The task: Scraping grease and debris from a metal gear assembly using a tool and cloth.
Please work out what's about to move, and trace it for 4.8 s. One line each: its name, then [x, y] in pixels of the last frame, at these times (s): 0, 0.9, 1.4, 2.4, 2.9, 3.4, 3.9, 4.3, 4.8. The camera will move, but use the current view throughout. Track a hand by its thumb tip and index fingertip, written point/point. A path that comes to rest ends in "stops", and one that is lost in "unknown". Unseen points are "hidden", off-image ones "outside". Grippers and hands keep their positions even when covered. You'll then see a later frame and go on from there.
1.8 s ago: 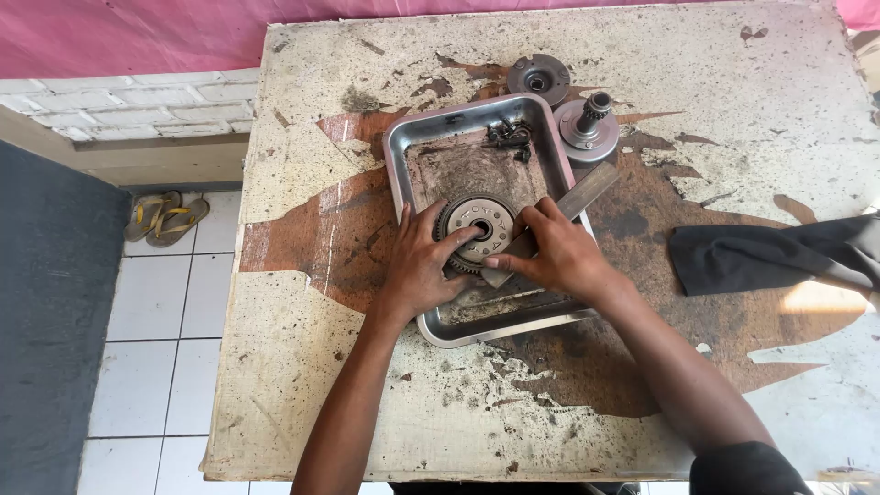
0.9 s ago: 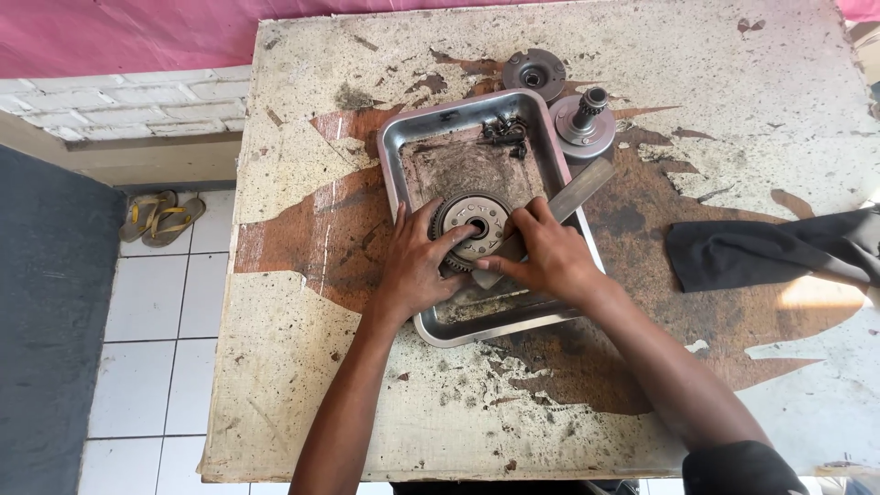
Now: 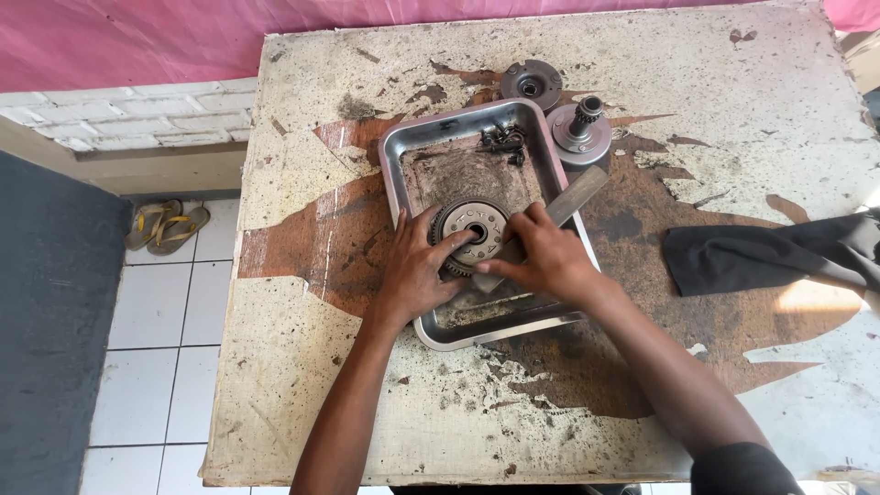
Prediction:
flat metal file: [540, 228] [540, 231] [542, 229] [553, 228] [574, 220] [540, 228] [532, 231] [530, 231] [537, 230]
right hand: [482, 267]/[511, 243] [479, 274]/[509, 249] [482, 266]/[512, 247] [496, 259]/[524, 242] [505, 248]/[537, 229] [477, 267]/[505, 247] [475, 274]/[500, 248] [471, 275]/[497, 249] [479, 267]/[506, 244]

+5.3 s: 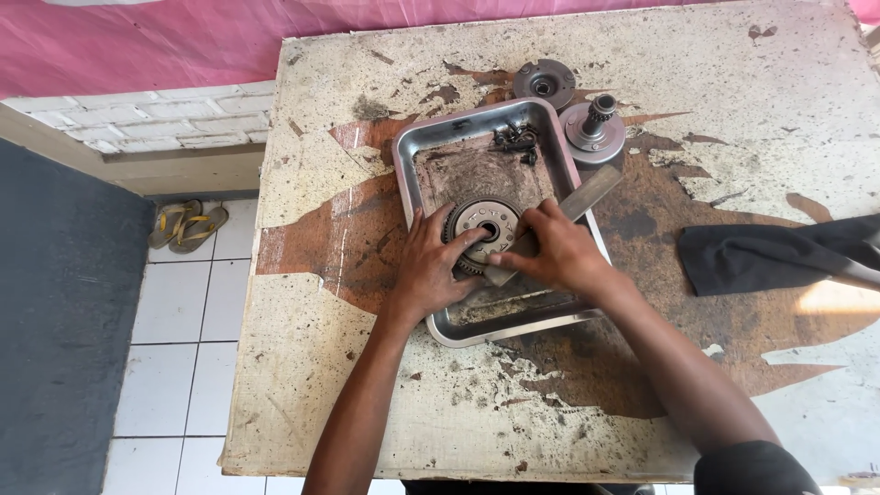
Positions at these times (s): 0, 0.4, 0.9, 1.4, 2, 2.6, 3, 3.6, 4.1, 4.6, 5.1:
flat metal file: [553, 226] [551, 226] [570, 219] [588, 211] [587, 208] [562, 225] [575, 217] [548, 226] [572, 215] [570, 210] [573, 227]
right hand: [493, 262]/[520, 243] [488, 261]/[518, 241] [509, 252]/[536, 233] [522, 236]/[552, 224] [522, 235]/[554, 219] [497, 262]/[528, 241] [511, 256]/[541, 232] [491, 276]/[516, 246] [512, 256]/[540, 233] [519, 261]/[544, 213] [533, 230]/[560, 235]

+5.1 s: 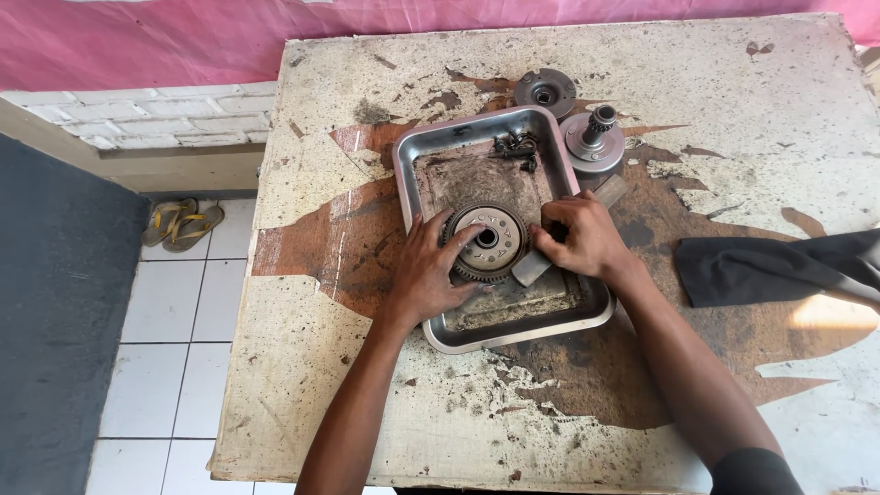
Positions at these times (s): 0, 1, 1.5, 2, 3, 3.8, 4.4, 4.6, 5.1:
flat metal file: [569, 231] [575, 219] [577, 220] [581, 222] [574, 221] [573, 226] [579, 225] [543, 247] [551, 240]
right hand: [530, 233]/[556, 239] [535, 204]/[539, 188] [538, 204]/[538, 193] [541, 204]/[544, 190] [535, 206]/[535, 193] [535, 209]/[535, 197] [538, 209]/[540, 195] [501, 236]/[501, 227] [510, 228]/[508, 217]

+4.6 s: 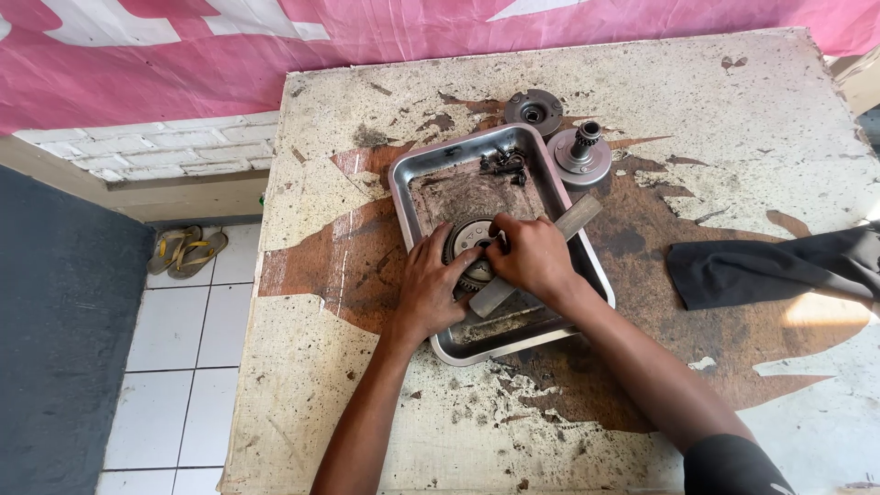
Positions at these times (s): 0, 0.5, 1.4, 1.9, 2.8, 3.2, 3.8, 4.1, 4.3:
flat metal file: [536, 256] [544, 249] [546, 245] [554, 245] [554, 239] [595, 216] [576, 220] [567, 223] [565, 224]
right hand: [496, 247]/[495, 238] [503, 239]/[502, 228] [507, 239]/[505, 219] [514, 237]/[513, 221] [514, 235]/[516, 216] [554, 193]/[558, 189] [527, 196]/[539, 199] [519, 216]/[529, 217] [515, 232]/[528, 226]

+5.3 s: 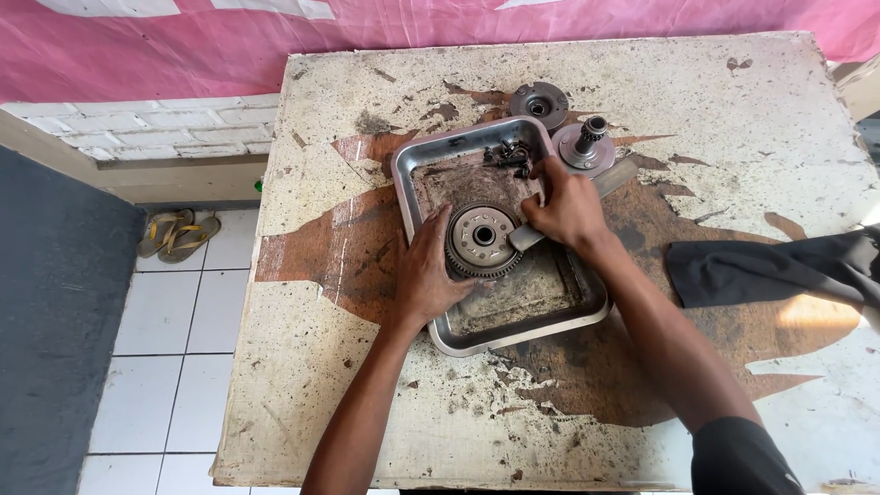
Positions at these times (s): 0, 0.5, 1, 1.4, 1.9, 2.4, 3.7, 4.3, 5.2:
flat metal file: [573, 205] [567, 207] [565, 221] [556, 217] [557, 216] [572, 216] [573, 232] [575, 226] [573, 224]
left hand: [484, 281]/[452, 205] [482, 281]/[484, 230] [482, 280]/[483, 236] [487, 284]/[482, 237] [486, 286]/[480, 239] [502, 298]/[484, 239] [492, 292]/[486, 244] [491, 293]/[484, 246] [502, 302]/[468, 228]
right hand: [532, 203]/[533, 177] [524, 192]/[519, 173] [508, 191]/[512, 192] [495, 213]/[504, 206] [504, 225]/[504, 193] [522, 209]/[523, 190] [518, 226]/[521, 210] stops

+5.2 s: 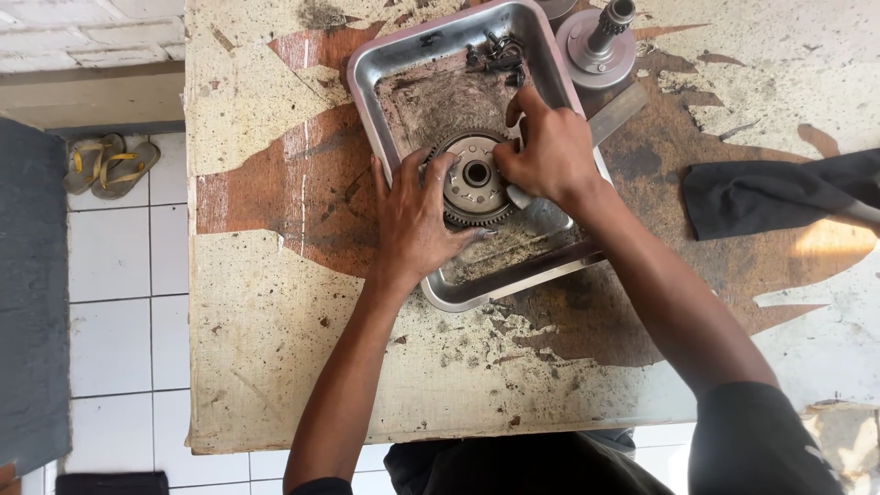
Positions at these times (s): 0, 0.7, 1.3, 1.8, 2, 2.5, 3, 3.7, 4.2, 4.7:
flat metal file: [577, 144] [555, 171] [577, 155] [577, 149] [570, 161] [558, 171] [546, 176] [579, 156] [578, 159] [564, 161]
left hand: [487, 235]/[448, 150] [482, 232]/[451, 144] [490, 235]/[444, 142] [488, 234]/[467, 156] [488, 237]/[469, 163] [494, 239]/[444, 154] [476, 204]/[437, 155] [495, 232]/[426, 147] [493, 237]/[430, 148] [493, 231]/[434, 150]
right hand: [515, 143]/[520, 120] [451, 177]/[471, 105] [475, 140]/[515, 61] [480, 127]/[523, 46] [467, 143]/[508, 65] [477, 174]/[486, 90] [439, 189]/[451, 114] [477, 141]/[516, 64] [479, 139]/[521, 66] [455, 163]/[497, 72]

